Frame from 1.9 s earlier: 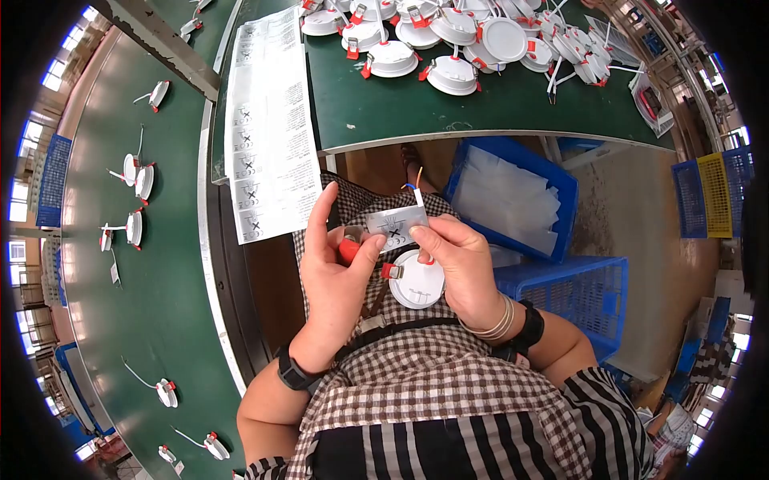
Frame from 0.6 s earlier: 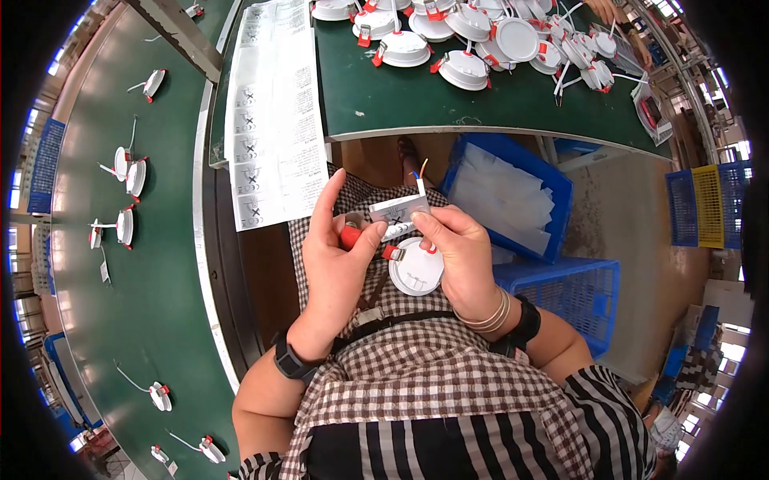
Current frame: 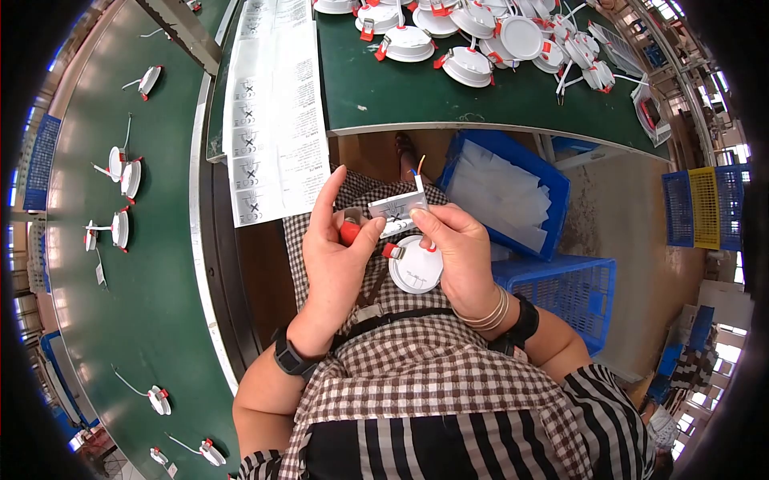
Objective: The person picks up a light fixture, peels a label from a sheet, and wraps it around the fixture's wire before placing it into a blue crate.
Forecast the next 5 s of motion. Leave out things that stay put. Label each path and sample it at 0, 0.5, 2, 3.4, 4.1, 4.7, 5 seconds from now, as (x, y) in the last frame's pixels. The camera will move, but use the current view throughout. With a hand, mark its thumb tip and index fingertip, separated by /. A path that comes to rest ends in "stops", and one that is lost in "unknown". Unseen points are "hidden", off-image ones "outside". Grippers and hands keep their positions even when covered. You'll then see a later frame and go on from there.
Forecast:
round white light fixture with red clips: (416, 264) (416, 265) (428, 253) (197, 268) (121, 327) stops
silver printed label: (398, 212) (404, 210) (419, 192) (145, 299) (140, 361) stops
small red-handled cutter: (350, 229) (355, 226) (374, 204) (192, 322) (187, 140) (242, 61) (244, 63)
left hand: (380, 223)/(340, 172) (384, 221)/(346, 166) (406, 202)/(404, 199) (167, 296)/(173, 288) (177, 150)/(187, 144) (239, 65)/(232, 68) (249, 62)/(235, 69)
right hand: (418, 215)/(412, 212) (425, 208)/(418, 206) (445, 183)/(442, 191) (251, 168)/(231, 130) (270, 91)/(264, 69) (264, 77)/(260, 50) (266, 66)/(264, 49)

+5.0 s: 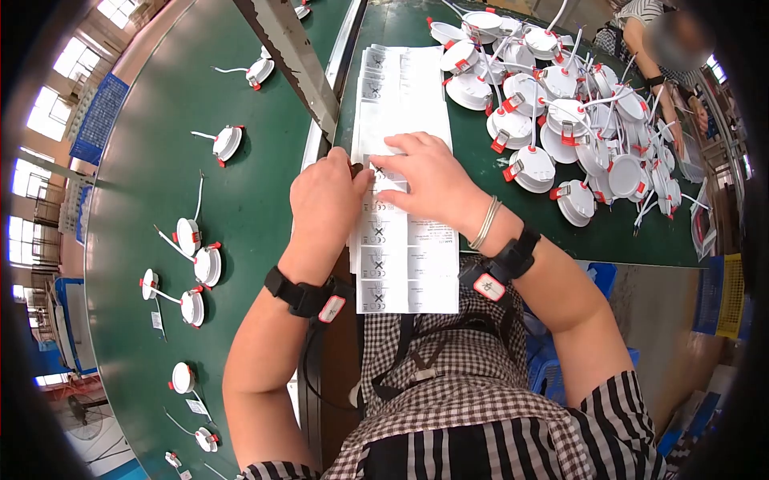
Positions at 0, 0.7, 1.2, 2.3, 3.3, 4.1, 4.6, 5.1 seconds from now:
round white light fixture with red clips: (208, 265) (208, 265) (208, 265) (186, 302) (489, 365) (480, 365) (477, 358) (480, 358)
silver printed label: (402, 178) (410, 317) (344, 319) (255, 392) (492, 314) (478, 312) (473, 298) (474, 295)
small red-handled cutter: (356, 170) (279, 297) (233, 392) hidden hidden (440, 345) hidden hidden
left hand: (362, 172)/(344, 175) (355, 359)/(331, 373) (257, 380)/(241, 375) (219, 420)/(214, 425) (474, 343)/(472, 345) (460, 340)/(459, 343) (455, 323)/(456, 328) (453, 316)/(455, 321)
right hand: (386, 189)/(383, 160) (394, 169)/(387, 167) (351, 380)/(362, 379) (175, 293)/(182, 286) (497, 341)/(496, 330) (485, 332)/(479, 320) (482, 328)/(475, 318) (494, 327)/(478, 320)

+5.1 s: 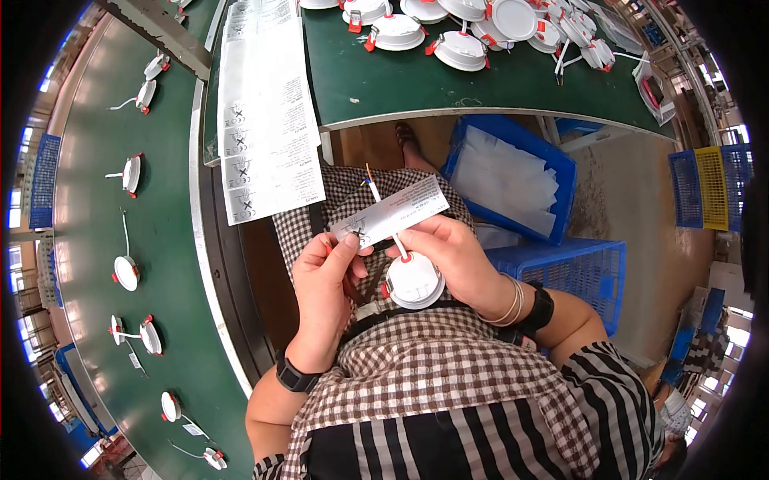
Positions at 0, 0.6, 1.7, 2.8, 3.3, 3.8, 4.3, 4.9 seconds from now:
round white light fixture with red clips: (413, 281) (418, 268) (404, 251) (399, 219) (381, 213) (378, 206) (374, 204) hidden
silver printed label: (390, 214) (393, 203) (387, 191) (373, 163) (356, 171) (349, 165) (351, 163) (358, 152)
small red-handled cutter: hidden hidden (304, 226) (310, 200) (312, 199) (307, 193) (308, 189) hidden
left hand: (350, 237)/(356, 243) (352, 227)/(356, 229) (330, 210)/(317, 195) (335, 183)/(334, 189) (338, 181)/(332, 184) (329, 175)/(325, 177) (333, 171)/(327, 173) (368, 191)/(375, 168)
right hand: (404, 233)/(387, 234) (407, 221)/(390, 226) (390, 199)/(379, 211) (387, 184)/(424, 126) (376, 179)/(373, 168) (372, 169)/(369, 166) (373, 161)/(363, 163) (376, 161)/(374, 128)

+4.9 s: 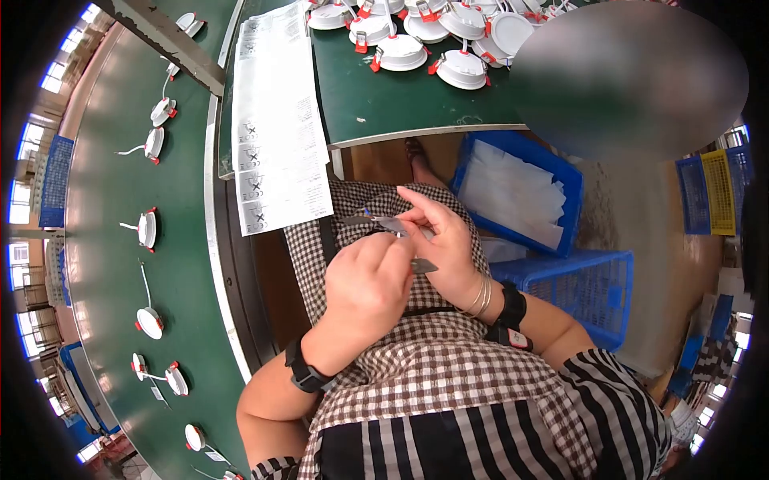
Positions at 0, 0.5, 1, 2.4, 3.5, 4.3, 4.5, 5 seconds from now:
round white light fixture with red clips: hidden hidden (406, 283) (392, 271) (377, 254) (381, 224) (374, 218) (367, 215)
silver printed label: (387, 223) (390, 195) (403, 229) (373, 209) (365, 194) (357, 170) (346, 177) (346, 171)
small red-handled cutter: hidden hidden (323, 248) (301, 236) (296, 219) (299, 204) (301, 200) (306, 196)
left hand: (400, 267)/(408, 251) (423, 261)/(433, 245) (355, 233)/(350, 234) (325, 217)/(325, 223) (322, 200)/(320, 205) (325, 188)/(320, 187) (325, 184)/(321, 184) (327, 181)/(321, 176)
right hand: (403, 225)/(400, 193) (398, 227)/(402, 185) (397, 238)/(392, 217) (383, 216)/(369, 220) (380, 183)/(365, 197) (370, 177)/(398, 142) (367, 181)/(372, 163) (358, 180)/(355, 171)

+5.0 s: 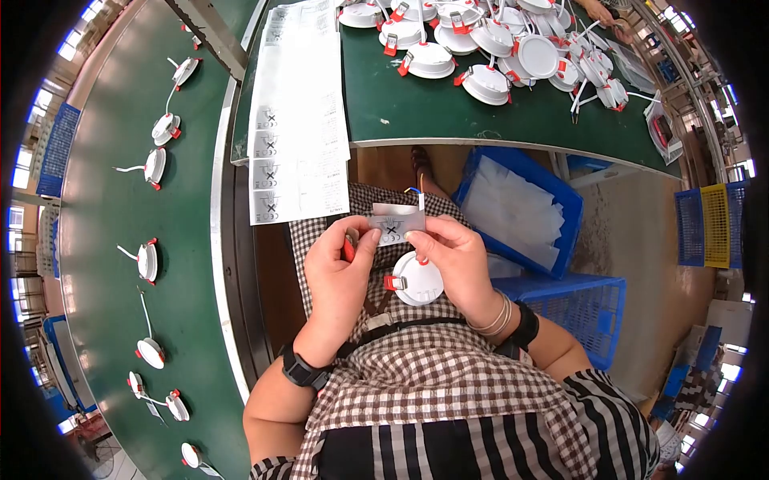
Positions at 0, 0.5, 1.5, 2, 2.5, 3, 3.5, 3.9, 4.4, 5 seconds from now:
round white light fixture with red clips: (417, 277) (412, 272) (416, 253) (416, 248) (416, 243) (416, 238) (415, 234) (414, 232) (413, 227) (412, 221)
silver printed label: (396, 226) (391, 216) (396, 196) (395, 191) (395, 188) (400, 178) (397, 174) (392, 174) (392, 170) (391, 161)
small red-handled cutter: (348, 248) (344, 242) (349, 222) (348, 216) (350, 211) (340, 202) (352, 186) (348, 184) (352, 182) (355, 179)
left hand: (375, 233)/(368, 228) (371, 230)/(340, 184) (374, 210)/(336, 159) (373, 204)/(338, 154) (373, 199)/(341, 151) (363, 188)/(343, 158) (391, 180)/(379, 172) (383, 175)/(376, 177) (363, 167)/(365, 169) (384, 173)/(375, 167)
right hand: (411, 238)/(406, 225) (412, 224)/(402, 221) (419, 200)/(404, 197) (417, 195)/(405, 193) unknown

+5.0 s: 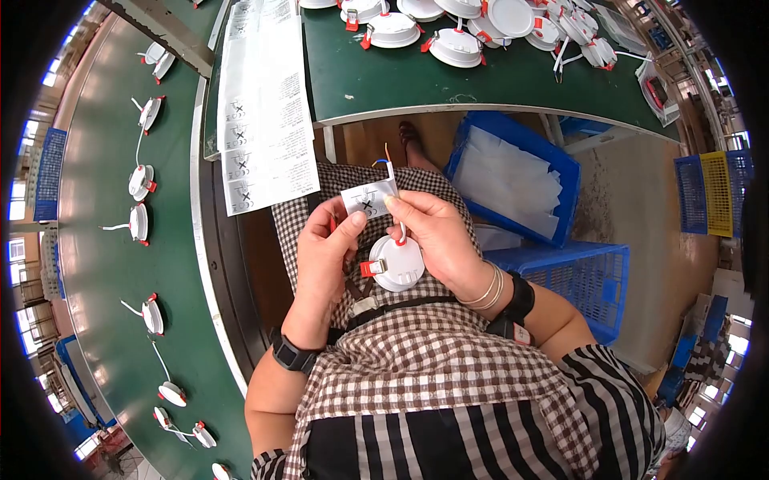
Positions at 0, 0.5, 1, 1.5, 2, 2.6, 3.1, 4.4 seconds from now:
round white light fixture with red clips: (395, 263) (397, 252) (396, 246) (396, 234) (394, 227) (397, 231) (401, 231) (401, 210)
silver printed label: (369, 199) (369, 188) (372, 178) (376, 171) (373, 167) (355, 165) (353, 167) (340, 172)
small red-handled cutter: (333, 223) (364, 246) (365, 243) (368, 233) (365, 228) (337, 202) (309, 177) (254, 143)
left hand: (361, 217)/(353, 203) (398, 249)/(390, 237) (397, 246)/(389, 238) (396, 237)/(388, 230) (397, 225)/(391, 221) (330, 181)/(337, 183) (339, 164)/(333, 154) (291, 129)/(292, 121)
right hand: (393, 201)/(379, 200) (393, 189)/(383, 191) (389, 137)/(376, 155) (393, 170)/(385, 175) (405, 125)/(387, 143) (381, 169)/(373, 168) (384, 166)/(373, 168) (366, 164)/(354, 162)

